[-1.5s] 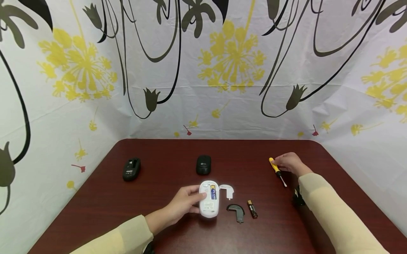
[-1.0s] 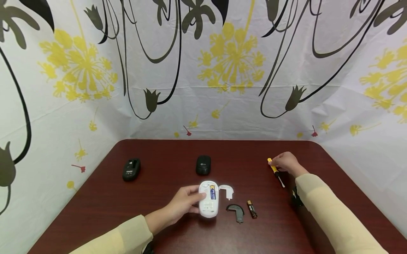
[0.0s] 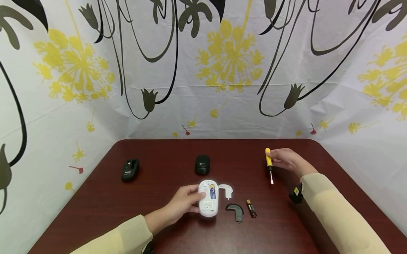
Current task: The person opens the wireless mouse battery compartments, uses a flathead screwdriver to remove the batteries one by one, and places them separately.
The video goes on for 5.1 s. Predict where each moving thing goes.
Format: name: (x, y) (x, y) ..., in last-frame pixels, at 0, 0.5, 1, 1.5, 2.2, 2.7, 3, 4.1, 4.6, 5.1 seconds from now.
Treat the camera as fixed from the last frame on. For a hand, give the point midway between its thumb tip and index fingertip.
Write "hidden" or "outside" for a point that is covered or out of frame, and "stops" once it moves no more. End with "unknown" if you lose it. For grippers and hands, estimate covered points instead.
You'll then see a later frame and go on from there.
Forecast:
white wireless mouse: (209, 198) (209, 199) (209, 199) (209, 199) (210, 199) (209, 198) (209, 199) (210, 203) (210, 205) (211, 207)
yellow-handled screwdriver: (270, 165) (260, 162) (246, 161) (233, 163) (221, 169) (215, 177) (216, 176) (224, 167) (223, 171) (223, 173)
blue and yellow battery: (212, 191) (212, 191) (212, 191) (212, 191) (212, 191) (212, 191) (212, 191) (214, 196) (215, 199) (216, 200)
right hand: (271, 153) (264, 149) (253, 147) (239, 150) (226, 161) (218, 177) (218, 177) (230, 156) (230, 160) (230, 163)

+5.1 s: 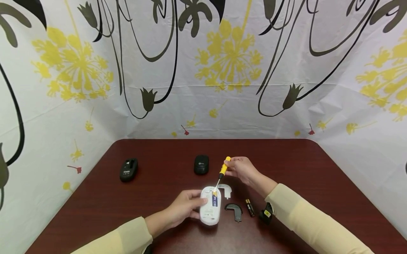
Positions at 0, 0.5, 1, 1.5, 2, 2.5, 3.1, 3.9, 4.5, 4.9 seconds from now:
white wireless mouse: (211, 206) (211, 206) (208, 201) (208, 199) (208, 200) (208, 201) (209, 205) (204, 198) stops
yellow-handled screwdriver: (223, 173) (222, 174) (220, 177) (221, 167) (220, 165) (220, 165) (222, 170) (218, 178) (219, 176) (223, 171)
blue and yellow battery: (215, 199) (215, 199) (212, 194) (212, 192) (212, 193) (212, 194) (213, 199) (208, 189) stops
left hand: (212, 196) (212, 197) (210, 192) (210, 191) (210, 192) (210, 193) (211, 196) (207, 190) stops
right hand: (229, 162) (229, 163) (226, 166) (228, 155) (228, 151) (227, 152) (228, 159) (224, 167) (225, 164) (229, 158)

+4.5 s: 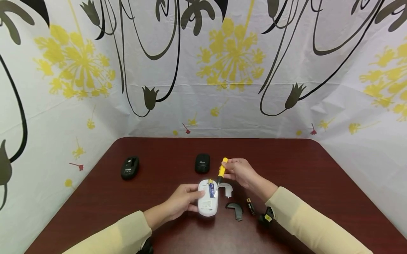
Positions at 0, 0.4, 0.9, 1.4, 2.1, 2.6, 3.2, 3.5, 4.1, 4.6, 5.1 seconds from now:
yellow-handled screwdriver: (221, 175) (224, 170) (238, 158) (253, 158) (264, 167) (265, 172) stops
right hand: (227, 163) (231, 157) (244, 145) (257, 144) (266, 155) (267, 161) (266, 163) (266, 164) (267, 164) (264, 157) (241, 163)

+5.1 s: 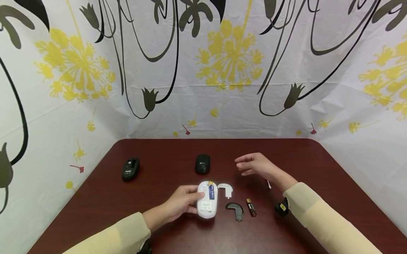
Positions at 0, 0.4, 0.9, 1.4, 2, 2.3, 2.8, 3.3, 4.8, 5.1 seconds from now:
white wireless mouse: (207, 200) (208, 201) (209, 203) (209, 205) (209, 206) (208, 205) (207, 204) (205, 210) (205, 215) (205, 216)
blue and yellow battery: (211, 191) (213, 192) (213, 194) (213, 196) (214, 193) (218, 182) (231, 168) (239, 169) (238, 179) (238, 180)
left hand: (209, 191) (210, 192) (211, 195) (212, 197) (211, 198) (210, 197) (209, 197) (208, 203) (206, 210) (205, 210)
right hand: (241, 163) (225, 174) (217, 186) (217, 190) (217, 187) (222, 177) (235, 163) (243, 164) (240, 176) (240, 177)

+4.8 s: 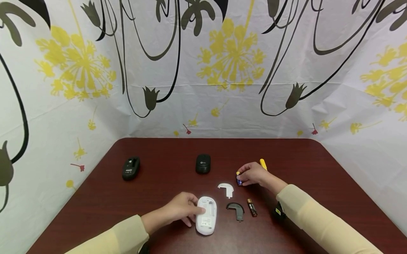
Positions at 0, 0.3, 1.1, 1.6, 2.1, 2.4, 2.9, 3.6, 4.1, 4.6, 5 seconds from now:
left hand: (207, 210) (206, 210) (205, 209) (205, 209) (202, 203) (199, 187) (198, 165) (201, 164) (202, 165) (203, 163) (203, 160)
right hand: (241, 176) (241, 177) (242, 178) (242, 178) (243, 174) (241, 167) (224, 160) (214, 164) (211, 166) (211, 165) (213, 160)

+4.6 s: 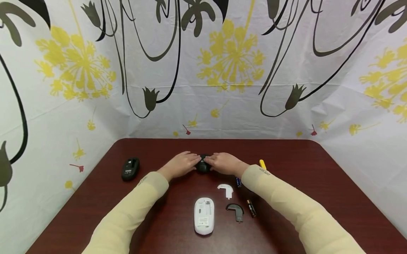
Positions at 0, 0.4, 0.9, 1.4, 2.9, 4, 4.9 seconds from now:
black wireless mouse: (203, 164) (203, 161) (205, 157) (207, 162) (210, 180) (210, 185) (210, 187)
left hand: (202, 164) (202, 161) (204, 158) (205, 157) (212, 174) (211, 178) (213, 180)
right hand: (211, 166) (213, 161) (214, 157) (214, 157) (220, 173) (216, 170) (214, 175)

